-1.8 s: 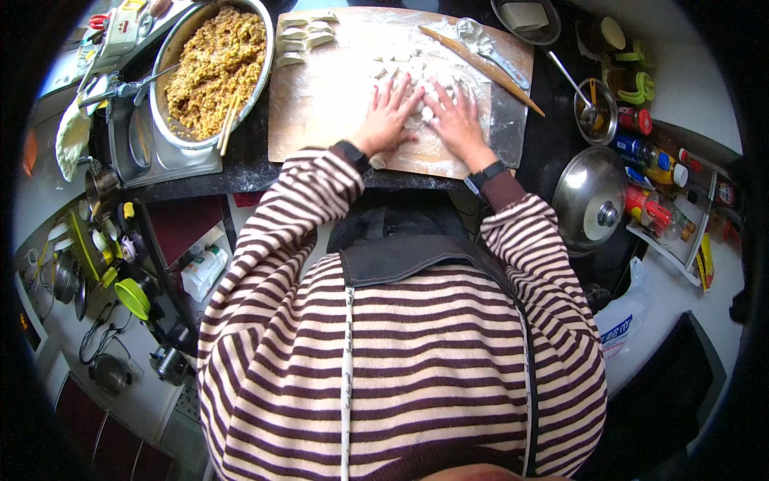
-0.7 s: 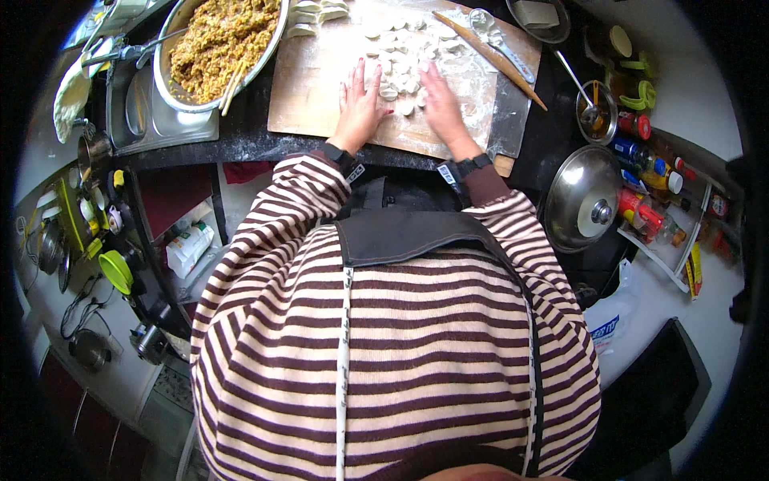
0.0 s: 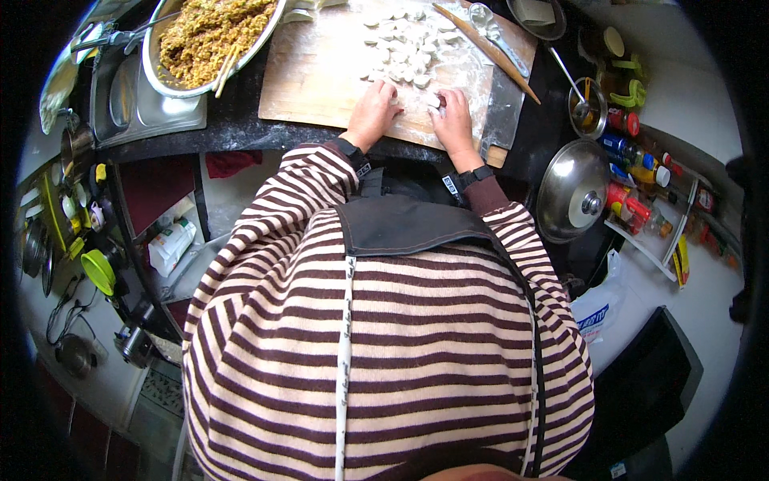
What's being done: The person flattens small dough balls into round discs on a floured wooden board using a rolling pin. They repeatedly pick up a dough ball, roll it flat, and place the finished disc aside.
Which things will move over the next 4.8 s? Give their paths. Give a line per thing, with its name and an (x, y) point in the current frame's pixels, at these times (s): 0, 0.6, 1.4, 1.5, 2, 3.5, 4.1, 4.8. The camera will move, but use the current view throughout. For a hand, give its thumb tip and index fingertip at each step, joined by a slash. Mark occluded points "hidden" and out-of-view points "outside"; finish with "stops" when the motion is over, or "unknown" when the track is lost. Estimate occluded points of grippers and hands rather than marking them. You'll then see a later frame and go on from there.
small white dough piece: (435, 102) hidden hidden hidden hidden (418, 103) stops
small white dough piece: hidden hidden (389, 84) (391, 86) hidden (376, 105) stops
left hand: (399, 107)/(396, 92) (393, 124)/(400, 97) (392, 90)/(386, 77) (393, 90)/(389, 81) (388, 113)/(391, 88) (382, 91)/(381, 84) (384, 114)/(382, 83) (402, 80)/(403, 70)
right hand: (432, 107)/(437, 93) (424, 133)/(434, 102) (441, 96)/(447, 83) (446, 106)/(452, 90) (429, 127)/(444, 97) (443, 107)/(451, 93) (418, 106)/(422, 83) (442, 112)/(453, 91)

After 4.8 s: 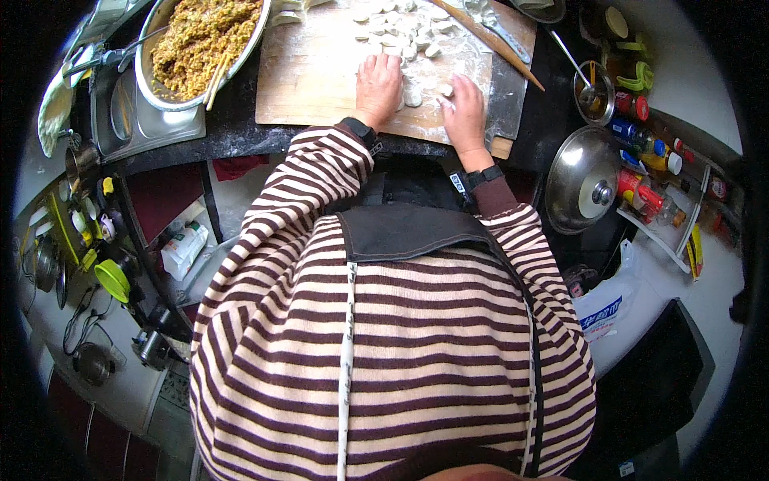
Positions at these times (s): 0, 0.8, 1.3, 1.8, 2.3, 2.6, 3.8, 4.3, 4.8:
small white dough piece: hidden hidden hidden (424, 68) hidden hidden (453, 80) (453, 80) hidden
left hand: (398, 74)/(399, 64) (419, 75)/(421, 65) (403, 86)/(409, 61) (361, 92)/(347, 66) (336, 84)/(320, 64) (344, 83)/(329, 63) (369, 81)/(369, 60) (364, 77)/(357, 64) (366, 77)/(363, 65)
right hand: (443, 104)/(452, 82) (441, 62)/(442, 50) (439, 95)/(454, 68) (424, 72)/(424, 56) (423, 92)/(428, 63) (418, 83)/(416, 67) (402, 75)/(388, 55) (407, 78)/(399, 65) (455, 71)/(454, 54)

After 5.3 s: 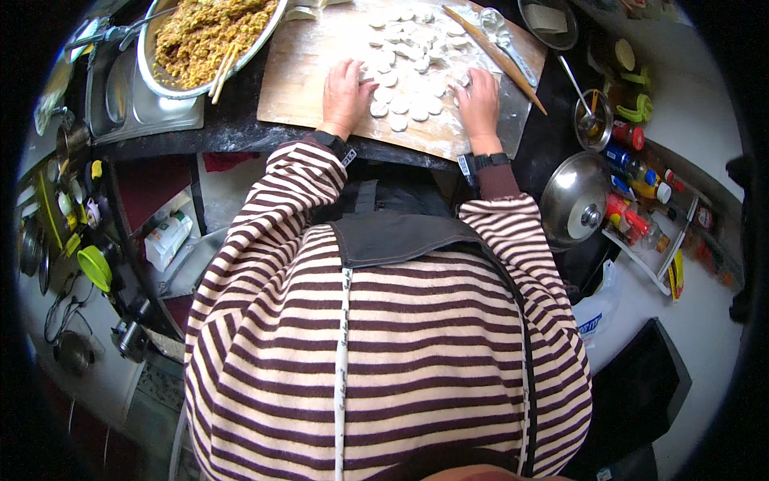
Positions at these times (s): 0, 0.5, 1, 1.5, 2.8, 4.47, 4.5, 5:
left hand: (372, 83)/(362, 64) (373, 86)/(368, 67) (368, 65)/(368, 54) (374, 70)/(371, 55) (446, 70)/(439, 57) (420, 78)/(422, 64) (420, 78)/(421, 65) (423, 95)/(428, 71)
right hand: (458, 89)/(468, 71) (446, 94)/(449, 82) (453, 83)/(452, 68) (454, 84)/(458, 68) (469, 82)/(476, 74) (447, 82)/(448, 67) (448, 82)/(449, 67) (435, 99)/(447, 72)

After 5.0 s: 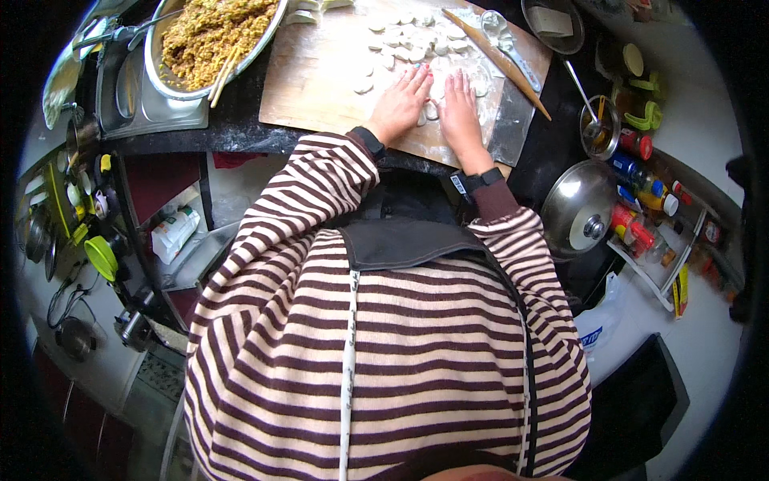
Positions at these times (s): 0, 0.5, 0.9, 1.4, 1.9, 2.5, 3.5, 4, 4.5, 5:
left hand: (424, 99)/(430, 75) (395, 65)/(388, 51) (392, 70)/(388, 57) (391, 88)/(392, 63) (401, 67)/(399, 57) (405, 75)/(409, 64) (400, 76)/(404, 61) (397, 59)/(391, 47) (391, 65)/(391, 52) (388, 71)/(389, 50)
right hand: (437, 103)/(449, 75) (416, 62)/(421, 47) (451, 80)/(457, 66) (432, 98)/(449, 72) (458, 67)/(456, 51) (471, 83)/(470, 65) (447, 75)/(449, 58) (445, 66)/(450, 54) (445, 71)/(448, 58) (438, 82)/(453, 57)

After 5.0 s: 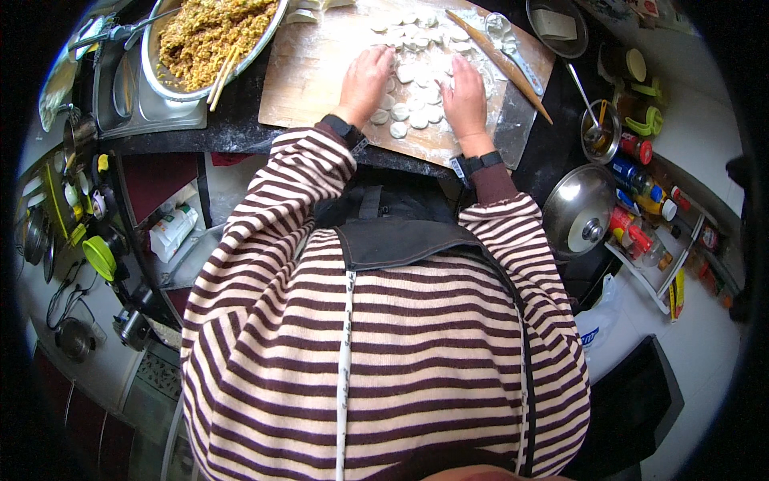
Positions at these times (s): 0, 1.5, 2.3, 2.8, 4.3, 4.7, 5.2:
left hand: (389, 72)/(391, 51) (409, 64)/(408, 51) (393, 63)/(391, 46) (389, 53)/(380, 41) (389, 62)/(397, 36) (400, 65)/(401, 39) (407, 67)/(408, 38)
right hand: (440, 83)/(456, 59) (433, 69)/(437, 53) (460, 67)/(465, 55) (453, 69)/(457, 54) (423, 88)/(428, 61) (418, 82)/(421, 58) (425, 62)/(431, 39)

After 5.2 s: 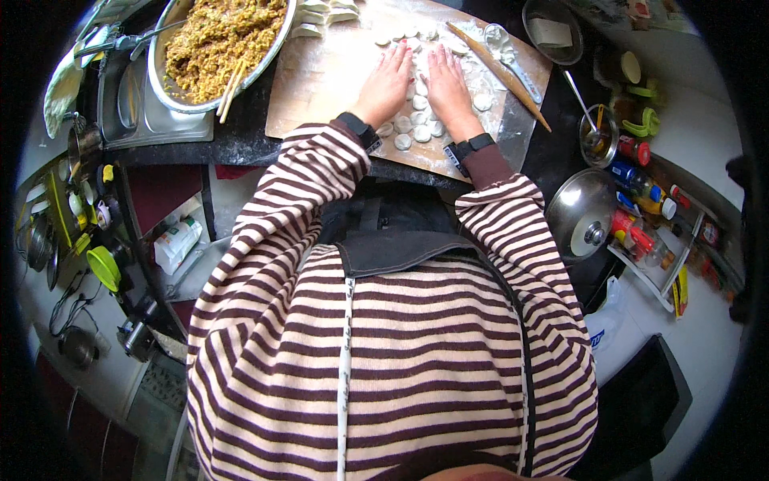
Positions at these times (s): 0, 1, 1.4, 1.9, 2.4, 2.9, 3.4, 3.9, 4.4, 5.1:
left hand: (409, 79)/(409, 51) (412, 78)/(413, 53) (398, 45)/(395, 34) (399, 50)/(398, 38) (402, 72)/(401, 43) (377, 54)/(378, 41) (385, 77)/(383, 48) (394, 113)/(381, 62) (401, 131)/(397, 74) (398, 115)/(365, 64)
right hand: (426, 74)/(431, 51) (445, 65)/(446, 47) (433, 52)/(430, 41) (441, 58)/(439, 44) (424, 74)/(442, 46) (412, 39)/(408, 28) (409, 70)/(423, 44) (494, 75)/(494, 66) (494, 49)/(492, 38) (443, 59)/(429, 48)

